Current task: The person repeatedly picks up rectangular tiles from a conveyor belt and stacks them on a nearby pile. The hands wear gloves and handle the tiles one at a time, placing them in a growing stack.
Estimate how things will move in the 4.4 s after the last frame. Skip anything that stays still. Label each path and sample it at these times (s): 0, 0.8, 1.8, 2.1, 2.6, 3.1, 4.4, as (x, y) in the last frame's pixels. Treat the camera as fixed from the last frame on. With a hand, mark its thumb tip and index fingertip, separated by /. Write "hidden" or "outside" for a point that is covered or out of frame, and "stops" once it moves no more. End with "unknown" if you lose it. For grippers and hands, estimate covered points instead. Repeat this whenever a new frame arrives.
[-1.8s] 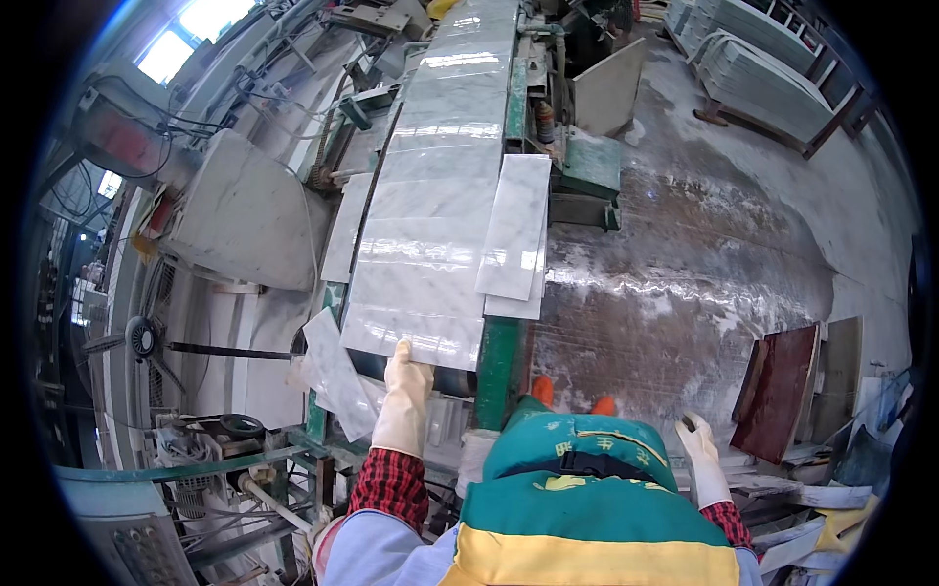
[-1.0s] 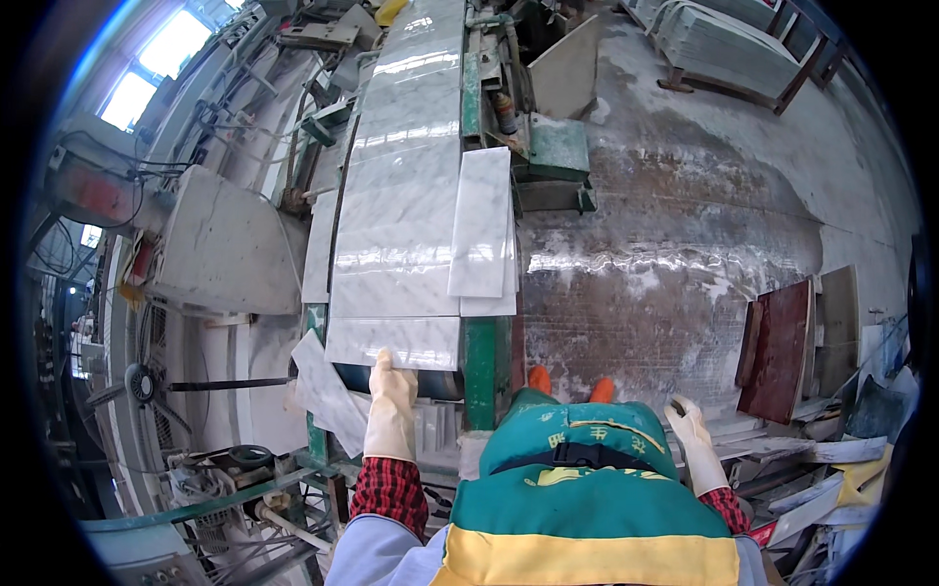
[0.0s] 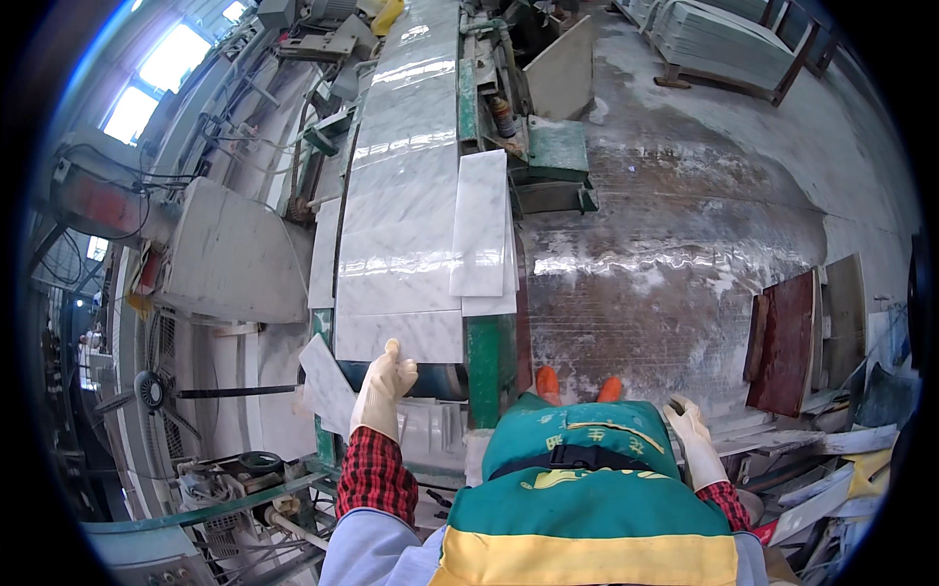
white marble tile: (399, 337) (400, 329) (394, 322) (395, 320) (394, 321) (393, 317) (400, 312)
left hand: (409, 350)/(404, 363) (412, 355)/(403, 302) (420, 349)/(407, 294) (418, 347)/(405, 291) (419, 345)/(404, 290) (420, 343)/(405, 287) (421, 324)/(411, 285)
right hand: (667, 408)/(674, 398) (792, 494)/(807, 505) (769, 506)/(790, 510) (766, 508)/(787, 513) (764, 507)/(785, 516) (759, 508)/(780, 518) (763, 443)/(782, 432)

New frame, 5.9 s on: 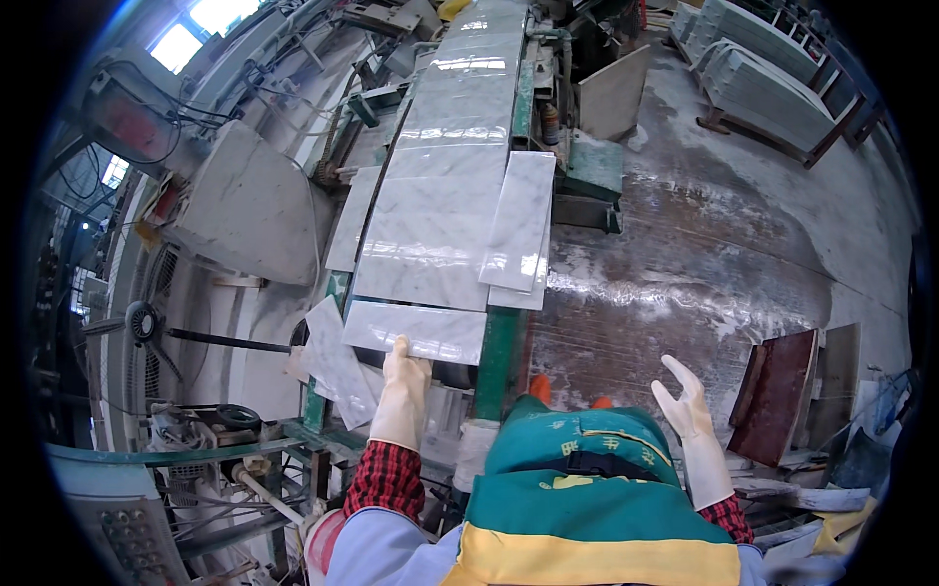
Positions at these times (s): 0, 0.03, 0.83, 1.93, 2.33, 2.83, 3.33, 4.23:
white marble tile: (415, 331) (414, 332) (413, 323) (413, 316) (407, 316) (415, 312) (415, 308) (412, 302)
left hand: (401, 337)/(407, 333) (401, 337)/(408, 332) (397, 328)/(405, 325) (397, 318)/(405, 317) (394, 316)/(405, 318) (393, 319)/(410, 331) (396, 325)/(403, 344) (436, 339)/(440, 347)

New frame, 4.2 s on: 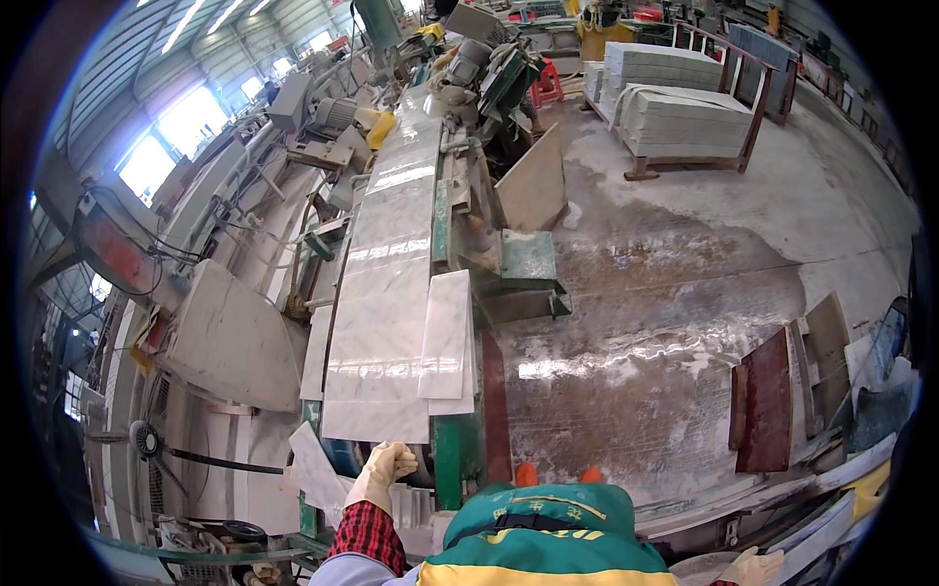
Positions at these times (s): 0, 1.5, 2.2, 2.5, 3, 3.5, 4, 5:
white marble tile: (376, 420) (377, 414) (378, 414) (378, 410) (380, 408) (380, 407) (376, 394) (376, 394)
white marble tile: hidden hidden hidden hidden hidden (724, 412) (427, 408) (385, 439)
left hand: (403, 449)/(406, 455) (401, 444)/(398, 450) (403, 441)/(402, 447) (404, 436)/(401, 443) (404, 435)/(412, 440) (407, 428)/(413, 436) (438, 424)/(445, 405) (372, 449)/(370, 441)
right hand: (752, 560)/(766, 554) (744, 572)/(759, 562) (740, 570)/(760, 560) (739, 572)/(762, 562) (749, 555)/(774, 550) (699, 470)/(732, 435) (496, 449)/(468, 405) (597, 442)/(601, 413)

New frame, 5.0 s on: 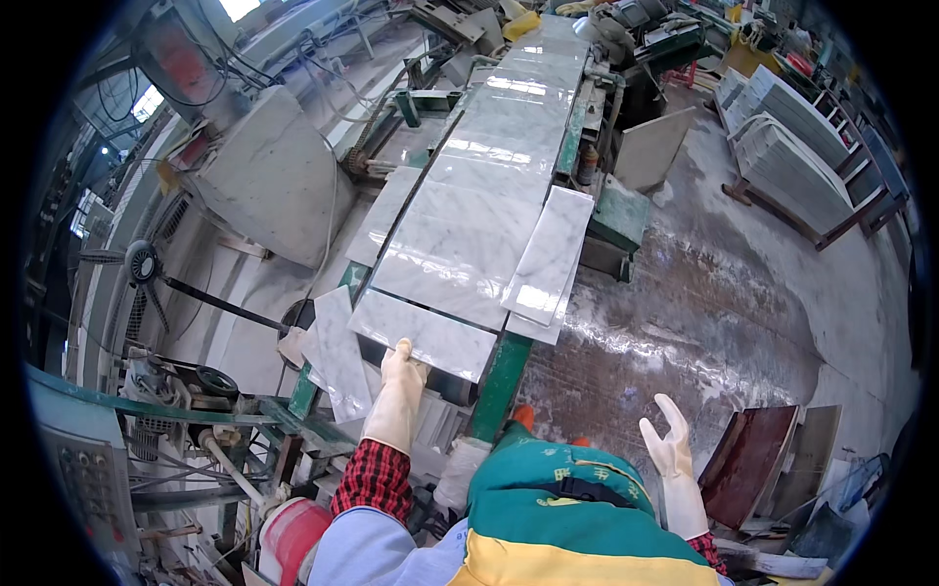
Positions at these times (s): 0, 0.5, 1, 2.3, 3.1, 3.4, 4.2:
white marble tile: (423, 333) (426, 331) (426, 329) (431, 320) (428, 312) (428, 310) (431, 303)
left hand: (406, 339)/(404, 329) (409, 337)/(407, 327) (409, 333)/(409, 327) (413, 329)/(389, 310) (439, 350)/(438, 297) (440, 351)/(438, 294) (456, 314)/(451, 280)

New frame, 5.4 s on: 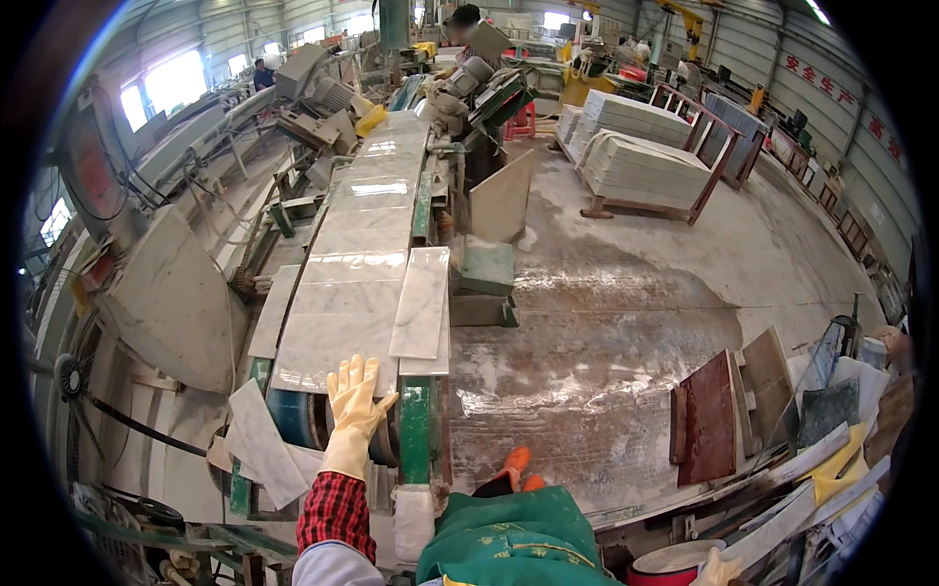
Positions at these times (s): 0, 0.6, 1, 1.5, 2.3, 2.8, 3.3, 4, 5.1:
white marble tile: hidden hidden hidden (580, 395) (342, 402) (333, 402) (329, 395) stops
left hand: (393, 396)/(371, 363) (395, 394)/(374, 361) (397, 392)/(375, 358) (470, 413)/(467, 395) (323, 410)/(321, 404) (316, 408)/(313, 403) (312, 402)/(314, 397) (327, 409)/(335, 412) (343, 411)/(348, 361)
right hand: (713, 550)/(736, 560) (713, 554)/(736, 557) (717, 548)/(742, 543) (587, 469)/(601, 414) (654, 454)/(665, 431) (746, 532)/(766, 523) (740, 550)/(751, 547) (748, 535)/(762, 532) (740, 535)/(754, 535)

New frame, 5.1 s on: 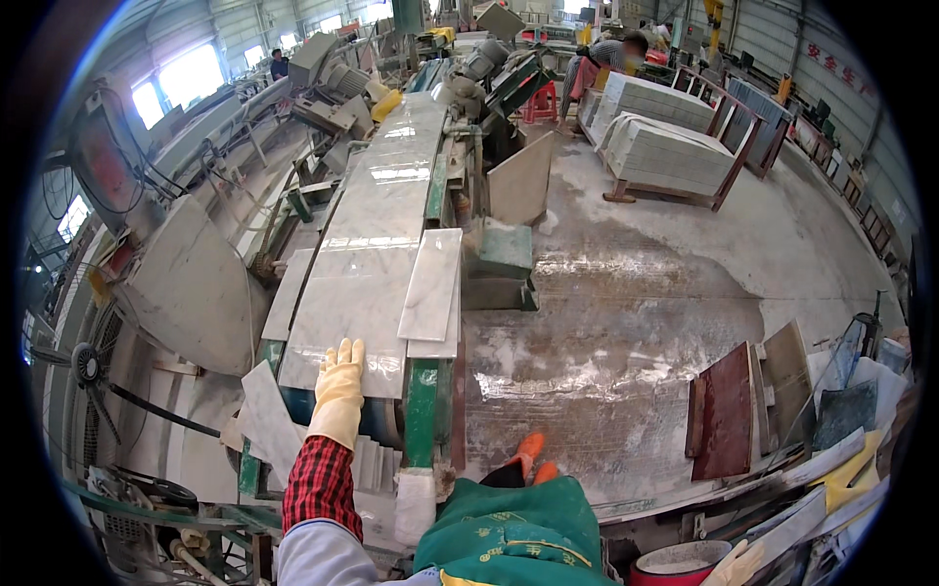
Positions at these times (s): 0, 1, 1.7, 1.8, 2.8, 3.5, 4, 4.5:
white marble tile: hidden hidden hidden hidden hidden hidden (776, 540) (658, 406)
right hand: (747, 539)/(760, 540) (733, 547)/(751, 548) (723, 549)/(743, 552) (721, 551)/(743, 553) (721, 550)/(743, 564) (716, 562)/(742, 564) (719, 566)/(737, 561) (650, 476)/(675, 422)

